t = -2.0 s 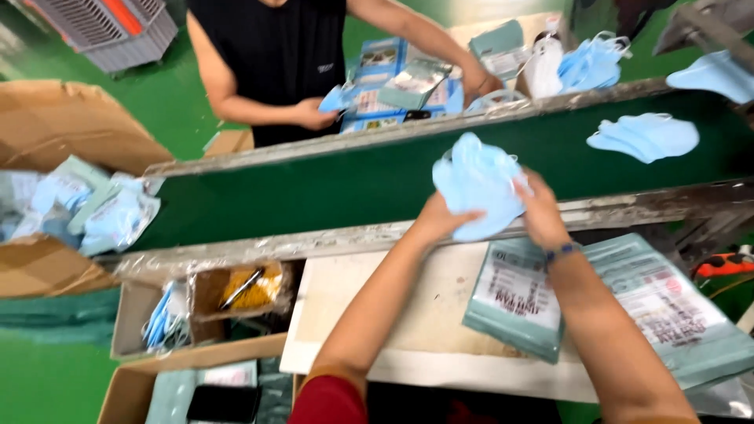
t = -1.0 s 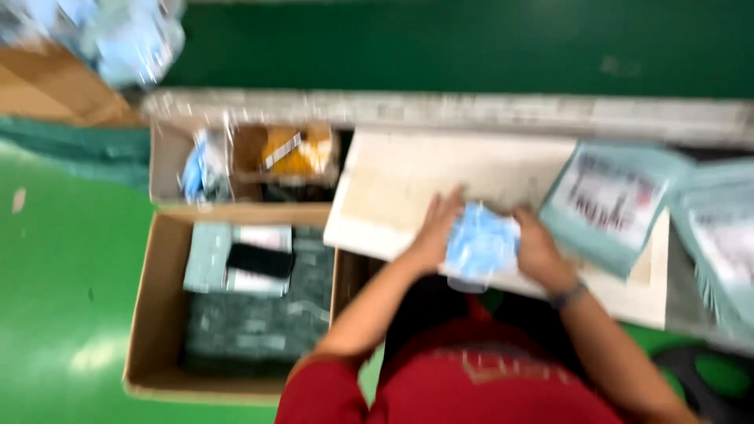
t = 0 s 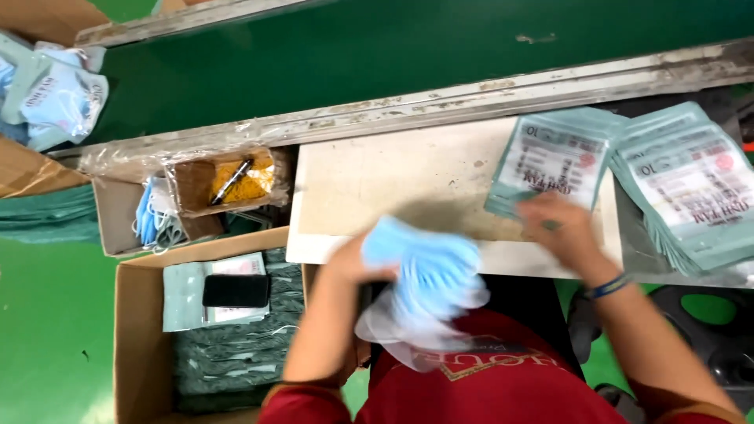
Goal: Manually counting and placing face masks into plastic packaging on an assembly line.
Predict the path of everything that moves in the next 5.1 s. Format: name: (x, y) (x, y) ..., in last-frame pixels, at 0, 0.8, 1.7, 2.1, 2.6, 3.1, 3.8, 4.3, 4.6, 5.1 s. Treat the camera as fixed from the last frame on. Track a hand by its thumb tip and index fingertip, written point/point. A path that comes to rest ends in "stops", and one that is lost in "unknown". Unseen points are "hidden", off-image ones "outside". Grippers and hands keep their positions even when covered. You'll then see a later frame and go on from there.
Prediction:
stack of blue face masks: (424, 271) (520, 280) (463, 217) (491, 235) (478, 215) (494, 234) (474, 205) (523, 225) (501, 259) (513, 295)
teal printed plastic pouch: (551, 163) (549, 158) (569, 192) (545, 215) (549, 183) (531, 233) (500, 190) (499, 236) (488, 260) (504, 288)
left hand: (409, 279)/(424, 248) (520, 285)/(537, 244) (450, 216)/(449, 205) (472, 238)/(477, 217) (485, 223)/(484, 204) (473, 235)/(482, 206) (469, 211)/(468, 200) (487, 240)/(510, 236) (473, 272)/(475, 263) (496, 272)/(487, 264)
right hand: (523, 222)/(518, 210) (543, 206)/(548, 203) (594, 192)/(577, 176) (547, 213)/(538, 196) (510, 221)/(511, 186) (521, 223)/(519, 195) (480, 232)/(476, 195) (472, 292)/(457, 271) (504, 269)/(496, 241) (521, 265)/(519, 258)

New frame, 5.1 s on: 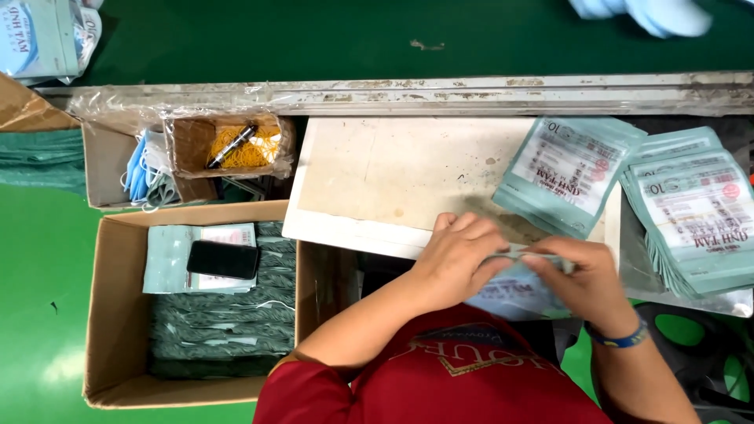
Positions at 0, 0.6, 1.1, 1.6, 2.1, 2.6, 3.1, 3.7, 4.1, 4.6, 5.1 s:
stack of blue face masks: (516, 291) (428, 165) hidden hidden hidden hidden hidden hidden hidden hidden hidden
teal printed plastic pouch: (516, 283) (424, 153) hidden hidden hidden hidden hidden hidden hidden hidden hidden
stack of blue face masks: hidden hidden hidden hidden hidden hidden outside outside outside (569, 13) (494, 144)
left hand: (504, 265)/(496, 256) (369, 141)/(381, 138) (380, 156)/(374, 138) (399, 162)/(393, 142) (398, 160)/(392, 141) (400, 162)/(394, 143) (398, 178)/(391, 163) outside/(488, 1) outside (543, 41)/outside (481, 174)/(460, 81)
right hand: (528, 262)/(527, 255) (614, 238)/(605, 236) (486, 299)/(491, 273) (498, 312)/(507, 289) (518, 321)/(522, 311) (505, 307)/(513, 311) (676, 56)/(714, 22) (599, 5)/outside outside (621, 38)/(601, 14) (505, 174)/(497, 138)

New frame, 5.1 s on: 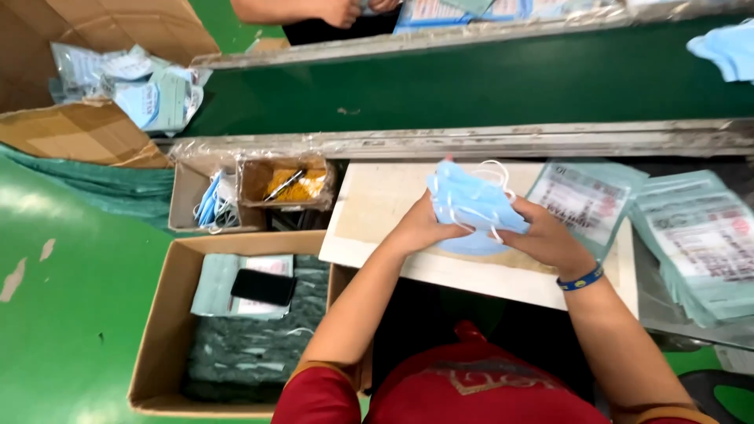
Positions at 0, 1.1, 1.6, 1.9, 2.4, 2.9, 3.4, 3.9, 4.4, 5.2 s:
stack of blue face masks: (474, 206) (468, 252) (470, 234) (468, 246) (516, 225) (460, 259) (535, 303) (511, 252) (495, 219) (493, 222)
teal printed plastic pouch: (580, 206) (580, 206) (580, 206) (580, 206) (580, 206) (579, 199) (571, 204) (556, 240) (558, 213) (538, 215)
left hand: (470, 233)/(451, 158) (459, 268)/(461, 229) (459, 255)/(466, 228) (466, 249)/(473, 223) (478, 269)/(471, 199) (441, 252)/(448, 226) (518, 311)/(542, 293) (503, 257)/(513, 237) (499, 231)/(496, 225) (492, 232)/(489, 222)
right hand: (496, 234)/(489, 204) (477, 256)/(475, 236) (489, 270)/(484, 246) (481, 270)/(481, 242) (499, 262)/(500, 232) (570, 244)/(569, 236) (567, 238)/(566, 232) (565, 236)/(552, 224) (504, 253)/(511, 216) (489, 265)/(492, 227)

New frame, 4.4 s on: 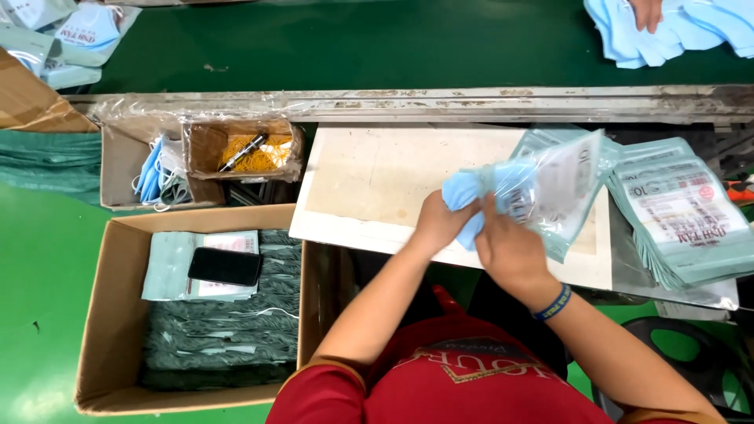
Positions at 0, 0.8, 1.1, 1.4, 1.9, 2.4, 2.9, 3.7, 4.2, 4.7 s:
stack of blue face masks: (485, 194) (484, 197) (503, 184) (539, 242) (518, 286) (520, 282) (520, 278) (531, 267) outside hidden
teal printed plastic pouch: (551, 186) (533, 190) (530, 178) (521, 240) (522, 267) (527, 264) (529, 265) (528, 261) outside hidden
stack of blue face masks: hidden hidden hidden hidden hidden hidden hidden hidden (684, 14) (596, 32)
left hand: (480, 204)/(476, 197) (475, 205)/(470, 194) (483, 220)/(486, 206) (500, 273)/(517, 261) (500, 265)/(513, 248) (506, 260)/(503, 250) (500, 254)/(490, 252) (500, 235)/(488, 236) (369, 197)/(365, 189) (429, 187)/(421, 170)
right hand: (486, 226)/(494, 188) (472, 240)/(477, 201) (481, 237)/(485, 194) (478, 293)/(483, 274) (522, 257)/(520, 244) (528, 260)/(520, 247) (555, 252)/(552, 244) (570, 215)/(561, 216) (598, 139)/(604, 124) (612, 58)/(639, 54)

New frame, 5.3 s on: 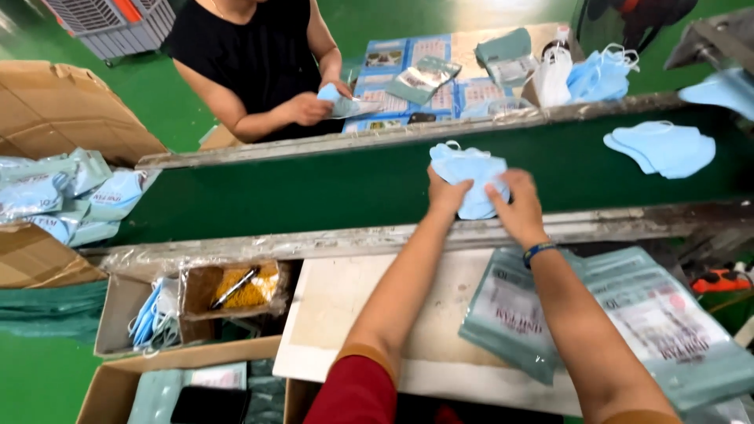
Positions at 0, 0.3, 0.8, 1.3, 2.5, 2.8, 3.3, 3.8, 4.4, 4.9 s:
stack of blue face masks: (470, 179) (453, 233) (418, 321) (421, 332) (450, 325) (420, 416) (511, 381) (510, 385) (471, 313) (500, 316)
teal printed plastic pouch: (516, 312) (516, 312) (516, 312) (516, 312) (516, 312) (516, 312) (516, 289) (512, 288) (501, 299) (486, 331)
left hand: (472, 180)/(442, 161) (451, 251)/(425, 190) (423, 356)/(404, 298) (421, 345)/(414, 309) (418, 374)/(407, 308) (411, 382)/(414, 350) (506, 381)/(509, 361) (510, 382)/(516, 358) (468, 309)/(467, 300) (478, 346)/(493, 329)
right hand: (488, 189)/(495, 179) (484, 245)/(478, 223) (428, 344)/(427, 305) (435, 339)/(436, 323) (435, 355)/(432, 333) (474, 358)/(464, 334) (520, 324)/(520, 318) (509, 293)/(499, 280) (501, 300)/(492, 282) (468, 366)/(467, 334)

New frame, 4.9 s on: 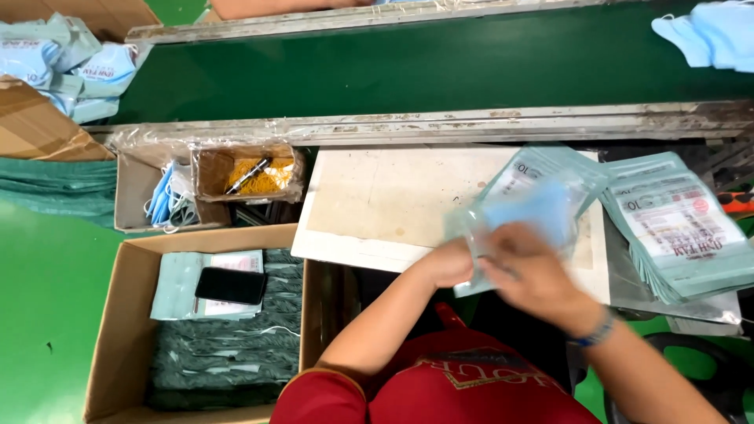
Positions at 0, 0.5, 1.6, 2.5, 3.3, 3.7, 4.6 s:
stack of blue face masks: (530, 214) (527, 284) hidden hidden hidden hidden hidden
teal printed plastic pouch: (518, 224) (527, 273) hidden hidden hidden hidden hidden
stack of blue face masks: hidden hidden hidden (659, 33) (555, 55) (487, 71) (421, 217)
left hand: (498, 247)/(514, 233) (510, 248)/(503, 207) (256, 156)/(260, 146) (425, 234)/(417, 219) (432, 216)/(425, 199) (466, 72)/(433, 92) (427, 245)/(412, 193)
right hand: (489, 263)/(491, 232) (534, 246)/(531, 238) (603, 244)/(608, 238) (567, 243)/(590, 226) (555, 76)/(576, 78) (503, 88)/(520, 80) (430, 242)/(432, 208)

